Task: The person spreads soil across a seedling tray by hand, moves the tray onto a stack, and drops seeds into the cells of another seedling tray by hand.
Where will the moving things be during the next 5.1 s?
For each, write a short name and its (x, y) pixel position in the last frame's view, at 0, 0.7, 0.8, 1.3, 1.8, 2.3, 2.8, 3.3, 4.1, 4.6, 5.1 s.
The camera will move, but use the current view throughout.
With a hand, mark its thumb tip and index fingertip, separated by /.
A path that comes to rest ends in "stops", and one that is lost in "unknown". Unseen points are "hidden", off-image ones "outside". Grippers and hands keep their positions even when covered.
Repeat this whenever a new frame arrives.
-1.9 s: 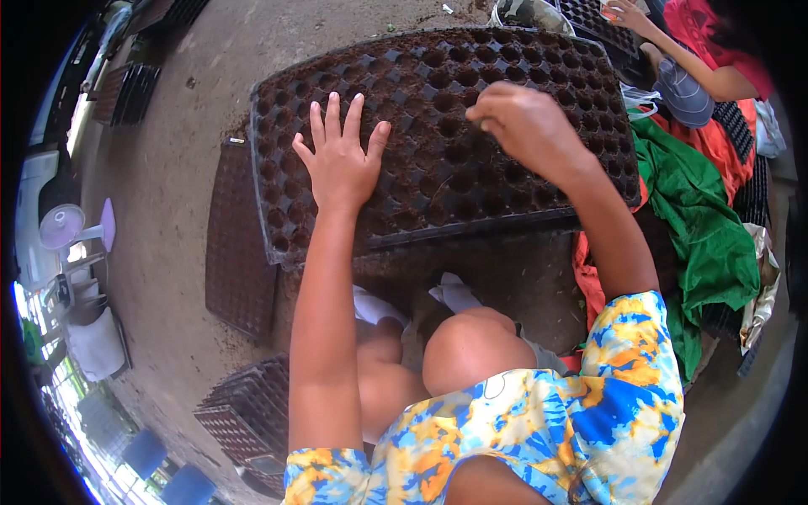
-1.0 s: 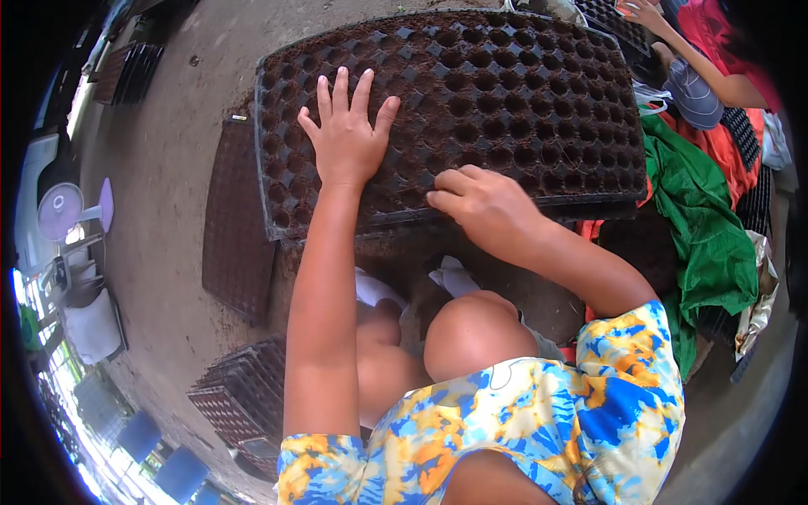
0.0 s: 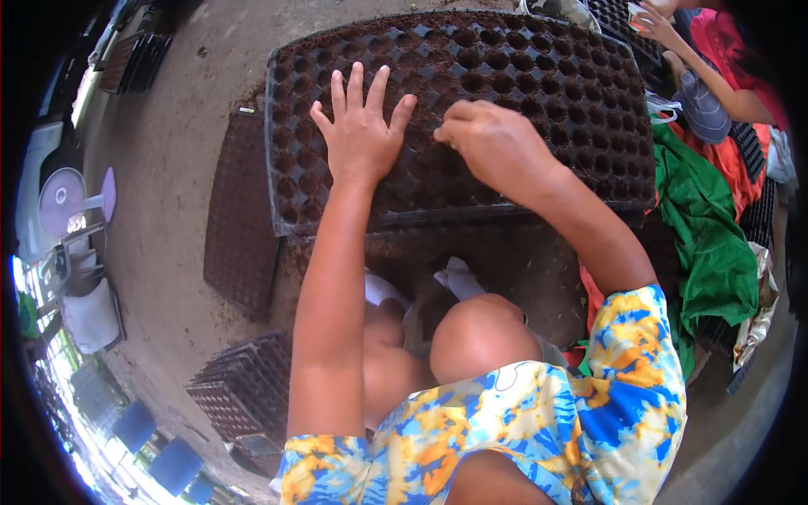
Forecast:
small gray dibber tool: hidden (434, 64) (436, 60) (432, 14) (483, 4) (432, 6) (410, 41) (415, 68) hidden hidden hidden
right hand: (463, 140)/(449, 136) (445, 64)/(429, 58) (443, 52)/(430, 47) (437, 7)/(431, 5) (485, 8)/(477, 2) (434, 3)/outside (412, 38)/(402, 28) (415, 72)/(403, 65) (432, 143)/(418, 139) (441, 205)/(427, 201) (378, 223)/(368, 216)

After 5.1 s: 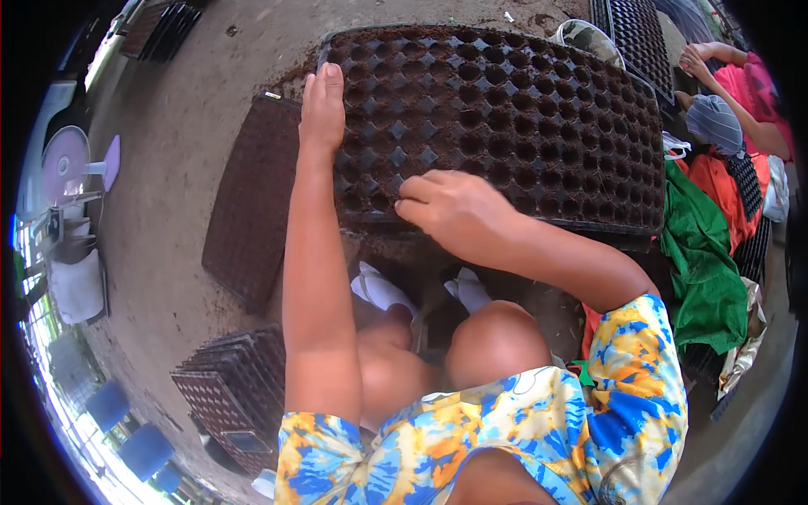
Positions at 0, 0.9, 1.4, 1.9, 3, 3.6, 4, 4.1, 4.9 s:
small gray dibber tool: hidden (408, 103) (427, 54) (439, 89) hidden (388, 116) (380, 108) (375, 122) (379, 62)
left hand: (334, 67)/(332, 68) (324, 65)/(333, 69) (329, 68)/(329, 67) (330, 61)/(337, 64) (284, 65)/(314, 66) (281, 66)/(315, 64) (285, 67)/(315, 67) stops
right hand: (428, 219)/(418, 212) (414, 101)/(405, 96) (428, 53)/(417, 46) (443, 88)/(435, 81) (389, 213)/(384, 208) (393, 115)/(379, 110) (384, 111)/(374, 109) (382, 114)/(371, 111) (383, 58)/(374, 50)

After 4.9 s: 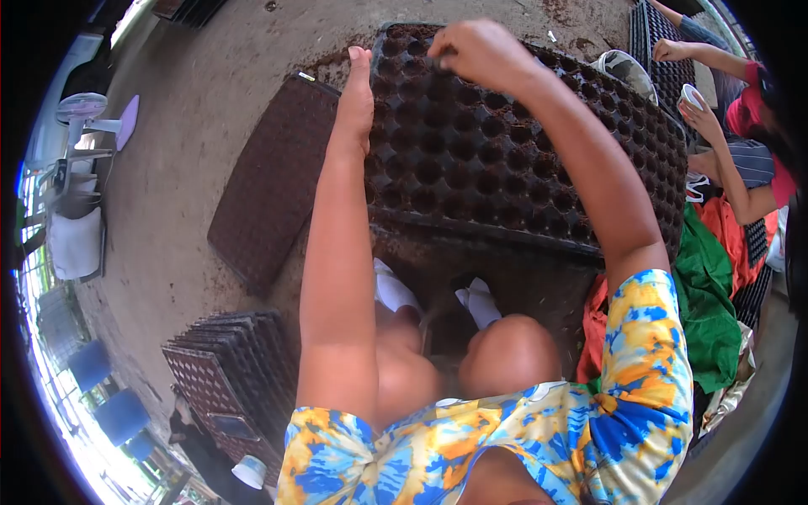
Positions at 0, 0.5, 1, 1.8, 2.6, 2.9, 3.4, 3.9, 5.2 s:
small gray dibber tool: (441, 61) (443, 20) (470, 33) (465, 51) hidden hidden hidden (379, 64) (398, 18)
left hand: (352, 46)/(376, 55) (352, 46)/(373, 58) (351, 43)/(375, 51) (321, 51)/(355, 55) (281, 73)/(342, 60) (279, 75)/(342, 61) (279, 75)/(342, 62) (281, 75)/(343, 62) (287, 70)/(349, 59)
right hand: (446, 57)/(437, 48) (446, 26)/(441, 25) (478, 30)/(471, 27) (472, 49)/(462, 40) (371, 199)/(362, 198) (369, 166)/(360, 162) (379, 138)/(371, 140) (382, 75)/(368, 70) (402, 19)/(395, 15)

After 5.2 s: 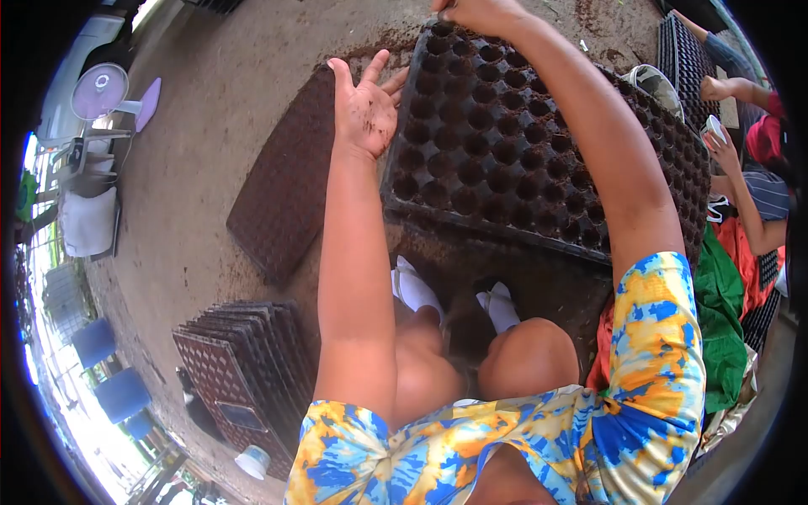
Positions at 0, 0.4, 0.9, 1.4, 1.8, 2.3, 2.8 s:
small gray dibber tool: (443, 16) (462, 29) (455, 59) (442, 116) (440, 138) (574, 232) hidden
left hand: (331, 58)/(393, 53) (332, 58)/(392, 54) (331, 58)/(391, 53) (331, 57)/(391, 52) (332, 58)/(390, 54) (355, 44)/(383, 52) (583, 149)/(561, 103)
right hand: (448, 17)/(440, 13) (467, 40)/(459, 37) (458, 60)/(450, 52) (451, 108)/(441, 103) (453, 143)/(436, 138) (582, 246)/(576, 231) (569, 316)/(568, 313)

